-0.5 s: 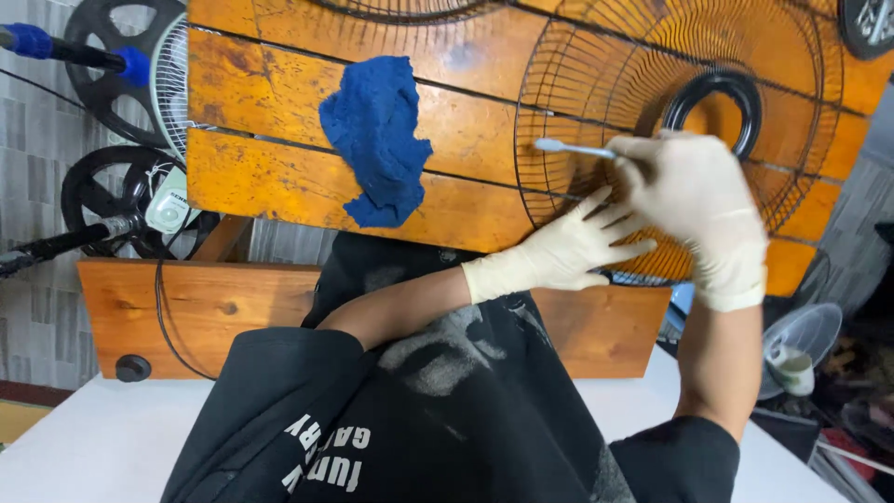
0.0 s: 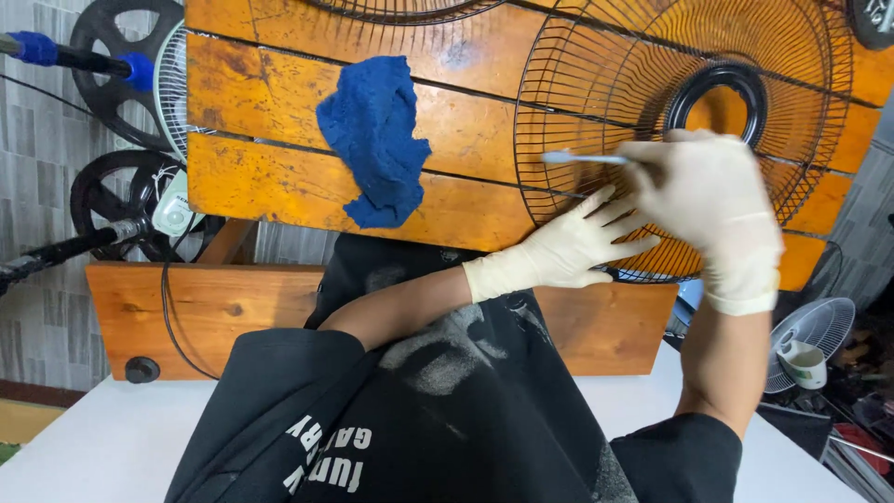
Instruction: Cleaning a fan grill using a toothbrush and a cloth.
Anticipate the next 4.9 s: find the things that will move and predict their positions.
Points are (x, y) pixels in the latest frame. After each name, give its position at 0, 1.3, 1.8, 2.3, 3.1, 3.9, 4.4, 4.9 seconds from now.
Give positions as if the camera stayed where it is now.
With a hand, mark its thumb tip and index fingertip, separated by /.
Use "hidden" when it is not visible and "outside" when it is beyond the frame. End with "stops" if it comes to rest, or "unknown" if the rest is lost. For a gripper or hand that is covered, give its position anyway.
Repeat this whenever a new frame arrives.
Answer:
light blue toothbrush: (601, 159) (603, 149) (598, 83) (599, 66) (594, 79) (690, 97) (653, 138) (585, 137)
left hand: (608, 278)/(658, 238) (607, 277)/(658, 236) (608, 279)/(658, 236) (609, 278)/(658, 235) (615, 276)/(662, 232) (639, 279)/(663, 258) (614, 278)/(639, 224) (634, 279)/(632, 232)
right hand: (632, 167)/(620, 146) (633, 144)/(617, 136) (632, 83)/(627, 74) (630, 80)/(628, 71) (625, 95)/(620, 81) (706, 131)/(689, 134) (669, 154)/(659, 152) (610, 146)/(604, 134)

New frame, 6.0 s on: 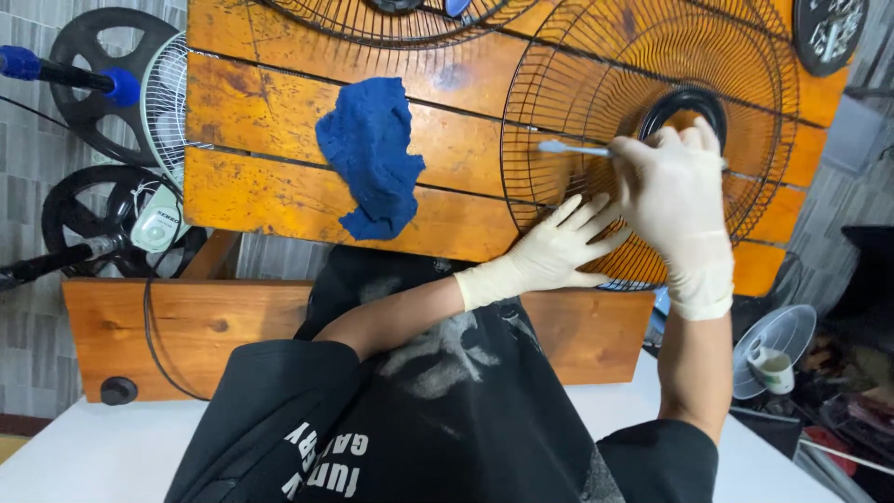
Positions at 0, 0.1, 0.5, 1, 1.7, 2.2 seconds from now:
light blue toothbrush: (596, 151) (569, 154) (596, 136) (590, 135) (572, 126) (571, 132)
right hand: (612, 161)/(605, 147) (600, 165)/(592, 150) (610, 153)/(606, 134) (606, 143)/(601, 127) (594, 130)/(590, 122) (593, 136)/(591, 132)

